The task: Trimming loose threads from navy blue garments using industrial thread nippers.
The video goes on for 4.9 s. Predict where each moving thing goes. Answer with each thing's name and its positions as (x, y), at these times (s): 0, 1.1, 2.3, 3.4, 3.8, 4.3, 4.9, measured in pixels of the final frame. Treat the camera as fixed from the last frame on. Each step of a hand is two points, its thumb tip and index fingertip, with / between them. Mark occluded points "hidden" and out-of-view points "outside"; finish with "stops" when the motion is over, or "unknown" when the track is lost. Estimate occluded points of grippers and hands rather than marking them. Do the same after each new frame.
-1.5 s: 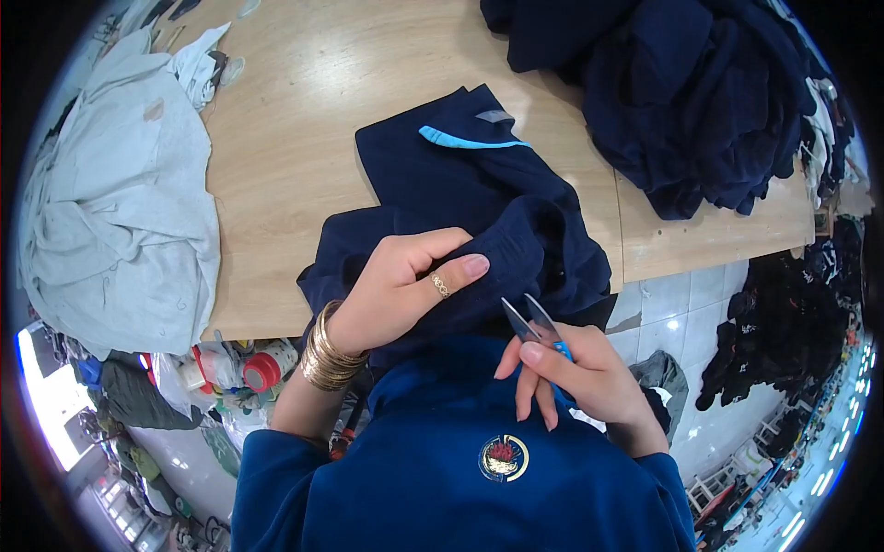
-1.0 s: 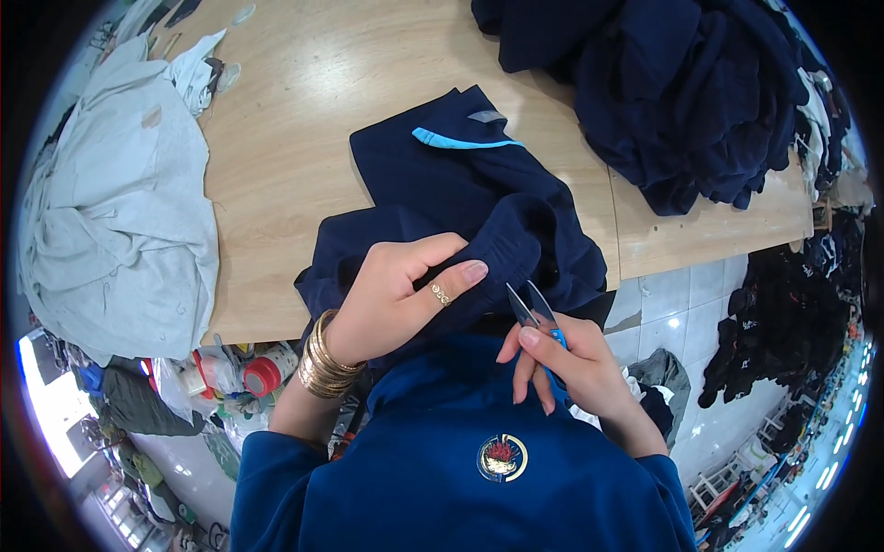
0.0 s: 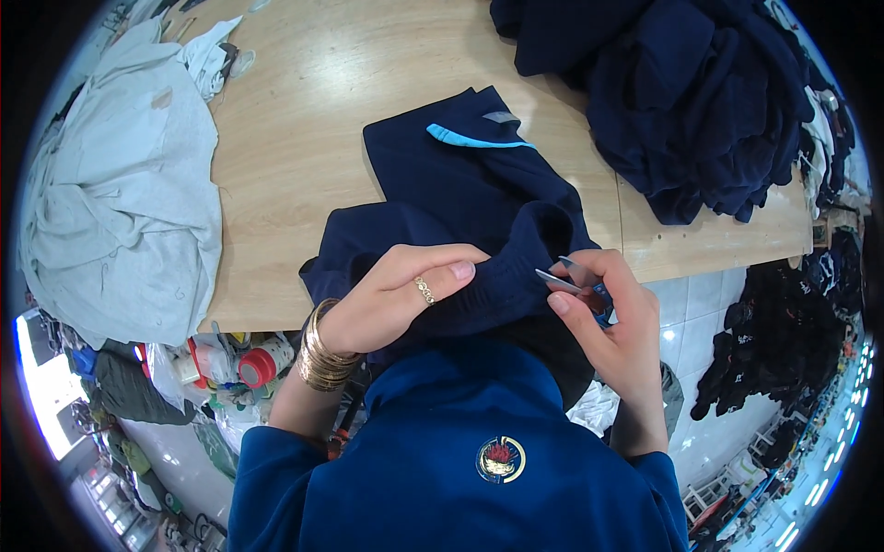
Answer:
navy blue pants with light blue stripe: (470, 228) (476, 234) (499, 264) (470, 216) (469, 218) (477, 230) (504, 241)
blue-handled thread nippers: (576, 284) (553, 299) (613, 344) (559, 284) (554, 284) (558, 291) (542, 322)
left hand: (466, 264)/(491, 266) (483, 288)/(497, 284) (445, 235)/(452, 241) (502, 271)/(497, 280) (507, 272)/(501, 280) (500, 278)/(506, 257) (487, 265)/(482, 216)
right hand: (552, 292)/(566, 272) (529, 308)/(545, 294) (603, 349)/(599, 345) (536, 304)/(560, 268) (538, 305)/(564, 270) (527, 310)/(554, 279) (506, 317)/(525, 271)

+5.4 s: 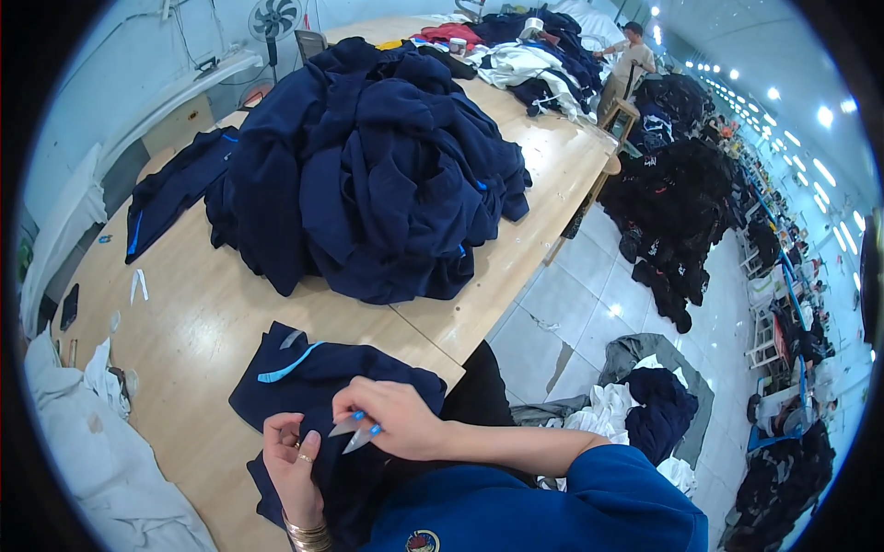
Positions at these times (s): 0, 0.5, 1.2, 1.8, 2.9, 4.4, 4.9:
navy blue pants with light blue stripe: (325, 407) (313, 417) (305, 428) (326, 411) (324, 425) (307, 424) (304, 424)
blue-handled thread nippers: (360, 428) (392, 393) (385, 421) (413, 411) (371, 414) (373, 427) (379, 423)
left hand: (319, 438)/(295, 418) (332, 436)/(307, 406) (334, 440)/(310, 411) (344, 436)/(321, 409) (316, 440)/(283, 403) (336, 447)/(304, 398) (335, 446)/(304, 397)
right hand: (351, 420)/(345, 412) (387, 412)/(373, 374) (387, 434)/(375, 408) (374, 430)/(366, 401) (370, 434)/(366, 400) (369, 460)/(362, 435) (374, 444)/(368, 418)

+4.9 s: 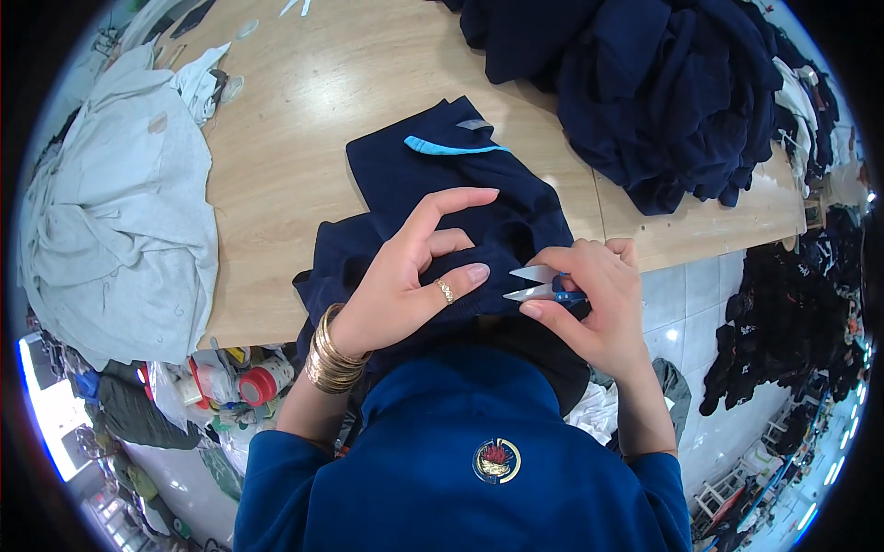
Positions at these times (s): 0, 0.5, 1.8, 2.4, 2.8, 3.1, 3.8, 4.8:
blue-handled thread nippers: (550, 286) (563, 286) (555, 285) (578, 273) (551, 262) (540, 282) (535, 281) (532, 298)
left hand: (482, 276)/(486, 195) (491, 280)/(490, 191) (474, 271)/(486, 196) (468, 269)/(484, 188) (470, 268)/(476, 179) (473, 268)/(479, 182) (476, 273)/(481, 186) (473, 261)/(473, 177)
right hand: (524, 303)/(542, 272) (512, 287)/(516, 277) (533, 303)/(548, 273) (527, 264)/(538, 240) (527, 285)/(545, 246) (524, 294)/(542, 267) (524, 291)/(543, 270) (519, 309)/(543, 286)

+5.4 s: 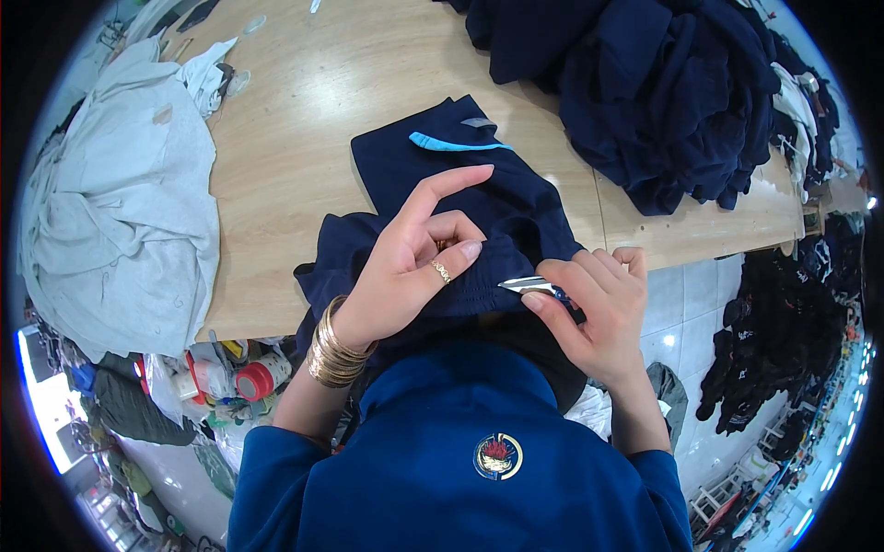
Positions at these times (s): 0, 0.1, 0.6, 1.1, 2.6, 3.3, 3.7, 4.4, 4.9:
navy blue pants with light blue stripe: (474, 219) (474, 219) (474, 218) (456, 215) (487, 222) (479, 226) (453, 240) (467, 258) (466, 240)
blue-handled thread nippers: (540, 287) (545, 287) (536, 295) (576, 271) (746, 174) (719, 164) (633, 240) (599, 211) (603, 214)
right hand: (530, 293)/(548, 279) (531, 296)/(551, 279) (523, 305)/(545, 286) (538, 285)/(553, 243) (703, 156)/(701, 162) (677, 153)/(674, 159) (584, 238)/(598, 222) (550, 226)/(548, 222) (550, 232)/(549, 227)

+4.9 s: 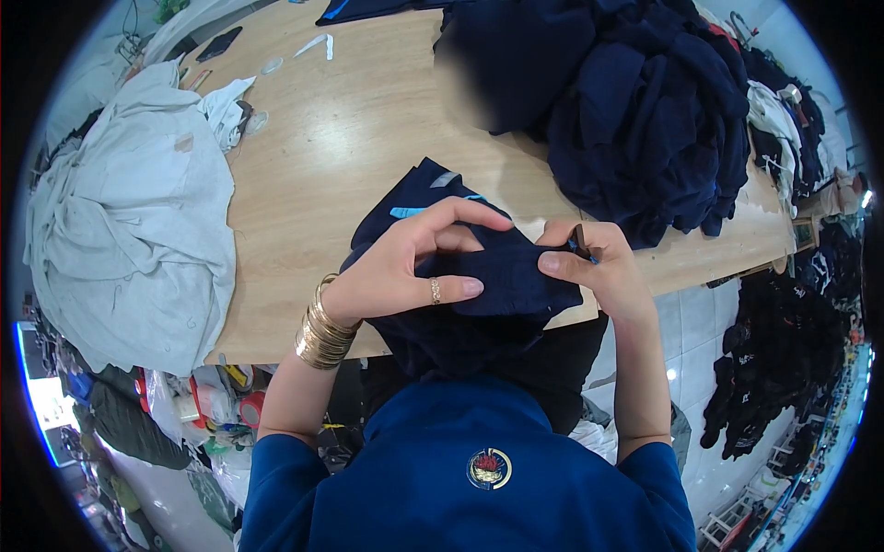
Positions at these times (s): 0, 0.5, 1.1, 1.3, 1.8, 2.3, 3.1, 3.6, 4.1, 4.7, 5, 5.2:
navy blue pants with light blue stripe: (463, 273) (466, 275) (453, 275) (452, 274) (447, 272) (439, 272) (440, 271) (436, 272) (432, 271) stops
blue-handled thread nippers: (579, 247) (615, 264) (528, 286) (544, 279) (561, 278) (526, 314) (554, 300) (525, 299) (507, 292) (492, 292) stops
left hand: (475, 279)/(493, 213) (450, 258)/(463, 203) (412, 247)/(436, 202) (437, 254)/(450, 222) (478, 292)/(467, 269) (487, 304)/(478, 276) (482, 310)/(475, 283) (464, 305)/(472, 279) (437, 279)/(431, 276) (444, 279)/(437, 277) stops
right hand: (534, 264)/(534, 261) (574, 246)/(578, 238) (492, 276)/(494, 247) (495, 272)/(501, 254) (512, 280)/(514, 265) (521, 292)/(509, 277) (542, 289)/(529, 269) (492, 307)/(497, 288) (486, 310)/(496, 276) (478, 310)/(504, 288) stops

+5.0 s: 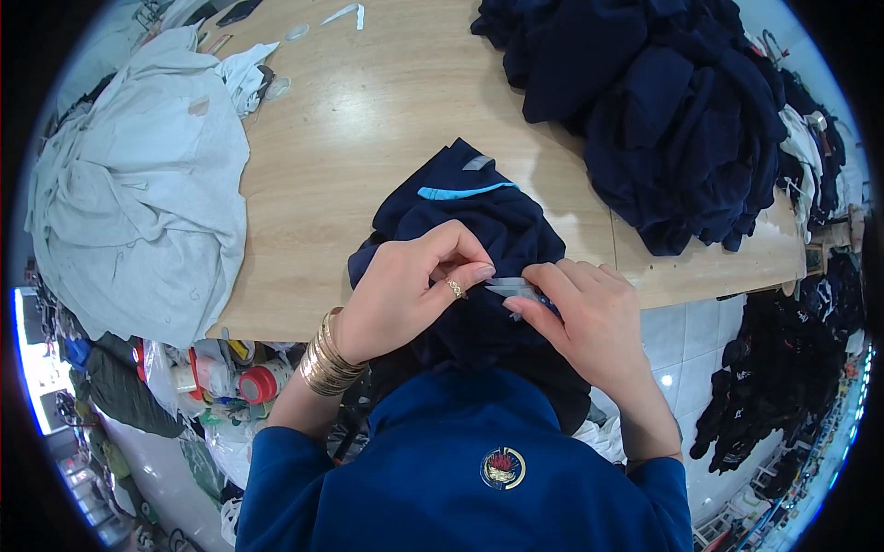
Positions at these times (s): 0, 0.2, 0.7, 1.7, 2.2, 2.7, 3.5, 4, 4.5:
navy blue pants with light blue stripe: (463, 255) (464, 256) (462, 255) (478, 262) (472, 278) (477, 245) (531, 222) (541, 229) (537, 267)
blue-handled thread nippers: (525, 288) (526, 288) (529, 294) (591, 256) (563, 265) (612, 166) (735, 190) (733, 187) (603, 150)
left hand: (481, 271)/(475, 265) (483, 270)/(477, 266) (482, 263)/(475, 262) (424, 239)/(422, 237) (492, 250)/(511, 200) (465, 141)/(492, 139) (256, 119)/(257, 98) (250, 124)/(251, 104) (502, 191)/(489, 156)
right hand: (511, 306)/(539, 287) (513, 303)/(541, 287) (517, 308)/(545, 290) (549, 272)/(562, 235) (534, 259)/(538, 247) (607, 187)/(611, 156) (709, 210)/(709, 188) (706, 208)/(702, 186) (596, 182)/(584, 148)

